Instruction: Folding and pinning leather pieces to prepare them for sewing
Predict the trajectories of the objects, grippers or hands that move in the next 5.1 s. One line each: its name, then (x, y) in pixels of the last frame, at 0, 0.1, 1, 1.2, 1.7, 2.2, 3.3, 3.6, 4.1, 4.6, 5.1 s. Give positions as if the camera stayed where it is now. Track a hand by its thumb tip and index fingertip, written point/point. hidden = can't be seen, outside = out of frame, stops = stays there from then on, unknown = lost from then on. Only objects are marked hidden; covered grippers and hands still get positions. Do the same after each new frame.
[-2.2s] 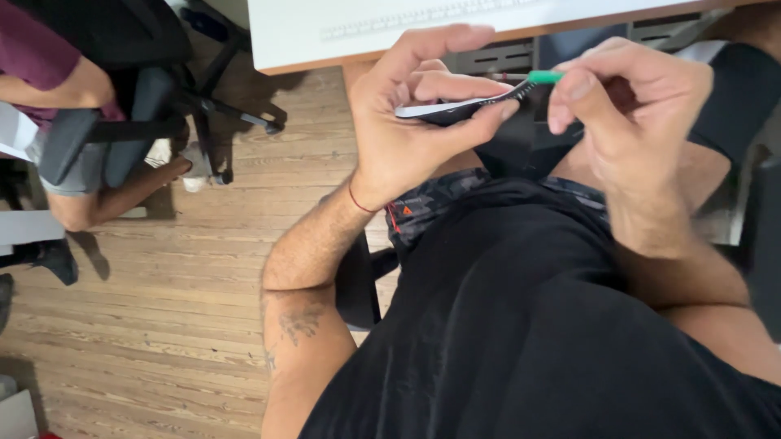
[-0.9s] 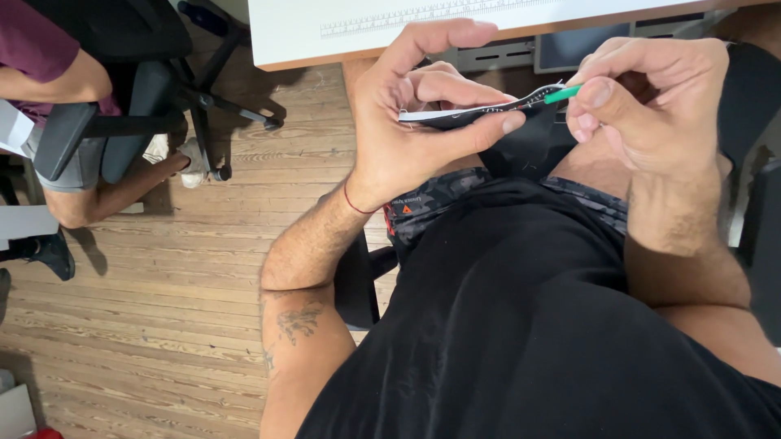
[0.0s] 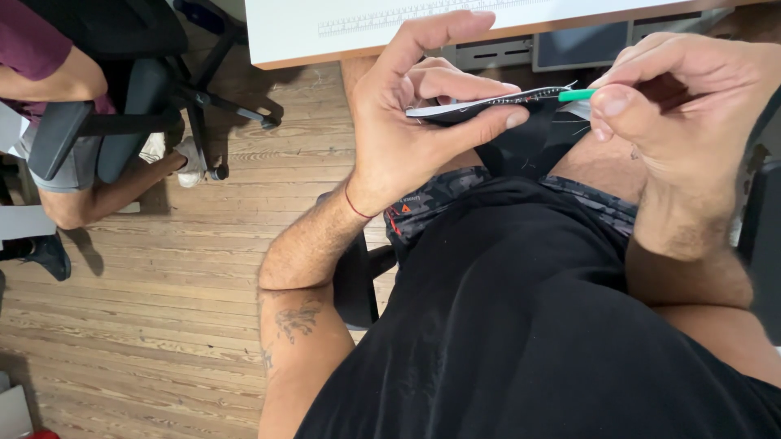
green-handled seam ripper: (576, 95) (576, 95) (550, 79) (558, 65) (552, 75) (570, 73) (575, 81) (567, 94) (552, 90) (545, 89) (537, 77)
black and white stitched leather piece: (515, 116) (515, 117) (498, 102) (518, 102) (514, 104) (510, 102) (517, 109) (520, 107) (518, 108) (520, 103) (515, 98)
left hand: (523, 116)/(484, 22) (525, 120)/(486, 27) (527, 127)/(498, 27) (515, 99)/(484, 20) (508, 96)/(476, 19) (497, 96)/(463, 22) (511, 109)/(477, 15) (513, 109)/(473, 8) (512, 113)/(477, 12) (512, 112)/(480, 13) (504, 98)/(481, 26)
right hand: (588, 87)/(596, 92) (587, 85)/(595, 91) (575, 67)/(563, 75) (584, 57)/(575, 66) (577, 66)/(569, 83) (593, 65)/(580, 67) (590, 85)/(603, 79) (577, 91)/(603, 83) (561, 85)/(588, 76) (539, 83)/(558, 69) (536, 65)/(544, 67)

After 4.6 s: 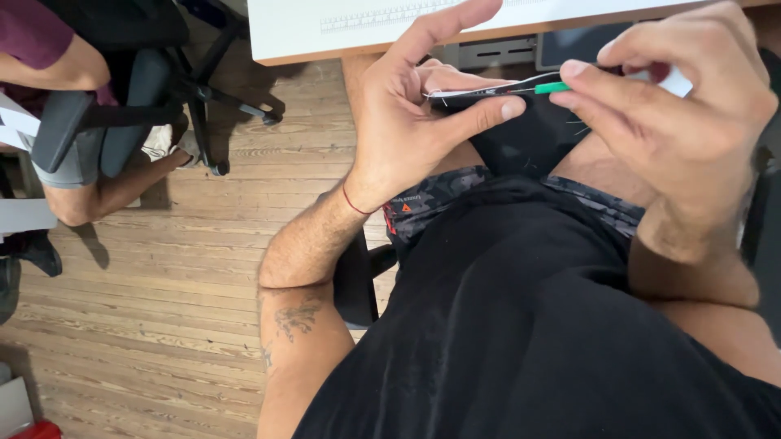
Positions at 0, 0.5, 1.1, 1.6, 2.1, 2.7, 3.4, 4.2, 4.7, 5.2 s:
green-handled seam ripper: (553, 88) (544, 76) (548, 88) (536, 90) (602, 49) (577, 20) (608, 9) (550, 62) (554, 70) (561, 74)
black and white stitched leather piece: (527, 102) (522, 96) (524, 105) (522, 108) (534, 108) (526, 77) (542, 75) (521, 81) (523, 89) (521, 92)
left hand: (519, 111)/(489, 10) (511, 96)/(490, 24) (515, 103)/(493, 15) (517, 102)/(498, 21) (521, 101)/(503, 19) (505, 64)/(484, 2) (502, 71)/(482, 9) (497, 95)/(440, 14) (498, 100)/(440, 8) (498, 105)/(445, 12)
right hand: (547, 82)/(567, 68) (543, 63)/(552, 65) (542, 79)/(556, 78) (530, 80)/(545, 82) (596, 47)/(616, 39) (543, 51)/(558, 70) (580, 41)/(587, 58) (556, 36)/(563, 45) (565, 39)/(571, 56) (572, 55)/(574, 76)

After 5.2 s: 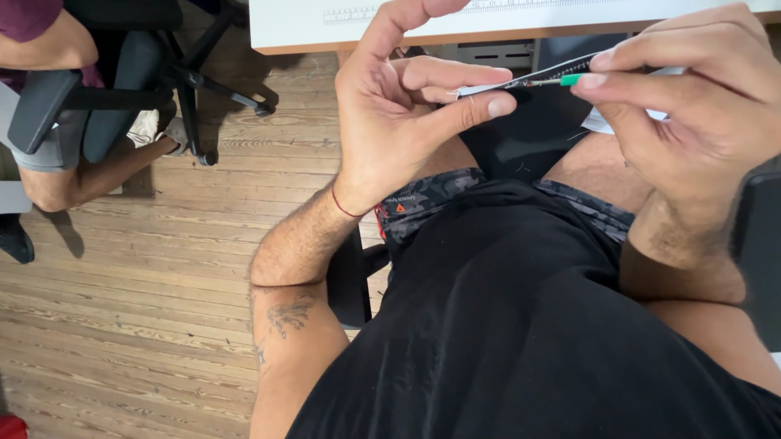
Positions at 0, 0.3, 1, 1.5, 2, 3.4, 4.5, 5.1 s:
green-handled seam ripper: (571, 79) (559, 87) (555, 98) (544, 97) (554, 88) (539, 75) (571, 65) (664, 36)
black and white stitched leather piece: (532, 95) (527, 100) (518, 104) (518, 103) (533, 90) (517, 90) (534, 81) (535, 60)
left hand: (509, 107)/(461, 10) (516, 119)/(475, 10) (531, 119)/(504, 35) (532, 111)/(504, 42) (523, 102)/(481, 24) (528, 114)/(504, 28) (512, 86)/(480, 28) (479, 58)/(460, 12)
right hand: (583, 61)/(584, 82) (540, 82)/(566, 72) (544, 93)/(558, 83) (538, 100)/(552, 89) (545, 81)/(563, 78) (535, 70)/(544, 62) (572, 61)/(577, 54) (543, 71)/(633, 38)

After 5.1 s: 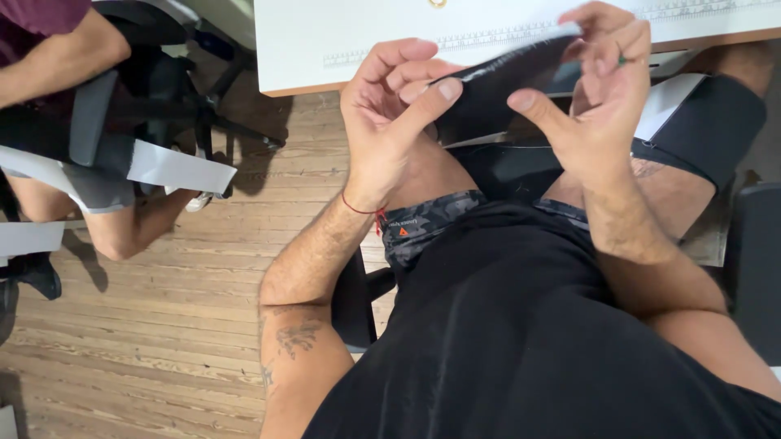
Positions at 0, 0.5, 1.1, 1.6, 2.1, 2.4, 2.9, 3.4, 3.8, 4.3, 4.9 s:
green-handled seam ripper: (621, 60) (616, 69) (608, 62) (589, 85) (618, 62) (607, 77) (590, 63) (598, 21) (600, 39) hidden hidden
black and white stitched leather piece: (506, 88) (522, 86) (515, 113) (516, 131) (520, 113) (491, 97) (499, 107) (489, 122) (510, 133) (497, 113) (554, 85)
left hand: (454, 90)/(433, 52) (356, 34)/(333, 19) (487, 90)/(486, 79) (471, 101)/(475, 100) (486, 110)/(486, 103) (487, 88)/(426, 36) (491, 102)/(495, 66) (469, 80)/(464, 109) (471, 98)/(471, 123) (442, 66)/(427, 43) (498, 119)/(493, 130)
right hand: (516, 96)/(594, 63) (553, 57)/(624, 80) (510, 94)/(591, 93) (497, 116)/(524, 120) (531, 123)/(602, 94) (533, 79)/(617, 82) (494, 87)/(585, 89) (503, 60)/(524, 62) (516, 66)/(524, 61) (497, 106)/(509, 53) (572, 59)/(603, 8)

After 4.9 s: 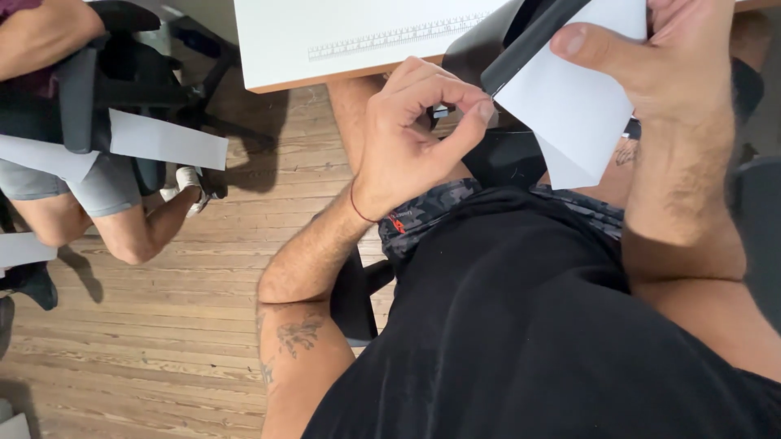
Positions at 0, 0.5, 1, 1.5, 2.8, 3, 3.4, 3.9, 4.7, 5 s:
green-handled seam ripper: hidden hidden hidden (545, 106) (541, 105) (540, 104) (544, 81) (538, 97) (528, 122) (536, 128)
black and white stitched leather piece: (543, 67) (555, 66) (502, 53) (485, 16) (485, 32) (489, 33) (492, 30) (513, 50) (488, 31) (486, 32)
left hand: (487, 105)/(482, 117) (461, 99)/(460, 118) (476, 87)/(471, 87) (473, 98)/(466, 91) (478, 105)/(469, 93) (475, 104)/(468, 98) (475, 96)/(472, 96) (469, 85)/(468, 78) (470, 95)/(463, 82) (472, 97)/(469, 88)
right hand: (562, 39)/outside (577, 10)/outside unknown

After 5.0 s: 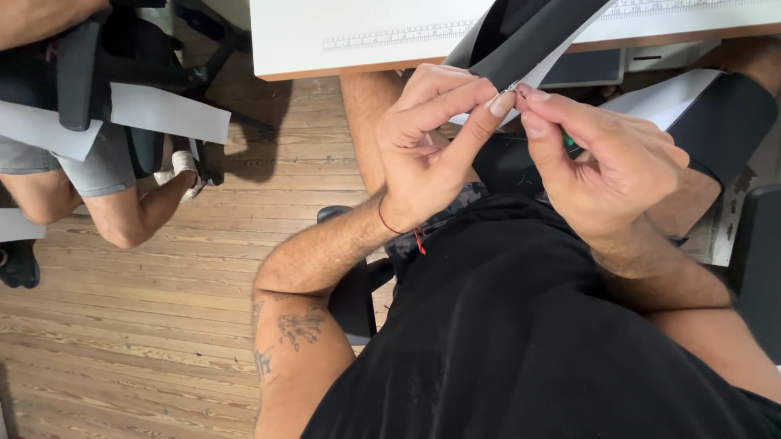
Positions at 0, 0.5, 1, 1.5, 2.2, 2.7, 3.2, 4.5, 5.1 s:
black and white stitched leather piece: (527, 43) (529, 44) (519, 39) (517, 40) (522, 42) (524, 44) (508, 43) (615, 78) (564, 103)
left hand: (505, 107)/(504, 98) (502, 107)/(499, 97) (492, 101)/(488, 85) (488, 100)/(486, 84) (496, 101)/(495, 96) (491, 105)/(491, 89) (500, 103)/(499, 95) (420, 29)/(423, 39) (512, 107)/(507, 84)
right hand: (527, 107)/(536, 94) (521, 105)/(534, 97) (511, 96)/(524, 84) (516, 97)/(527, 84) (522, 100)/(528, 89) (513, 99)/(521, 89) (531, 76)/(534, 63) (615, 63)/(657, 49) (544, 127)/(570, 65)

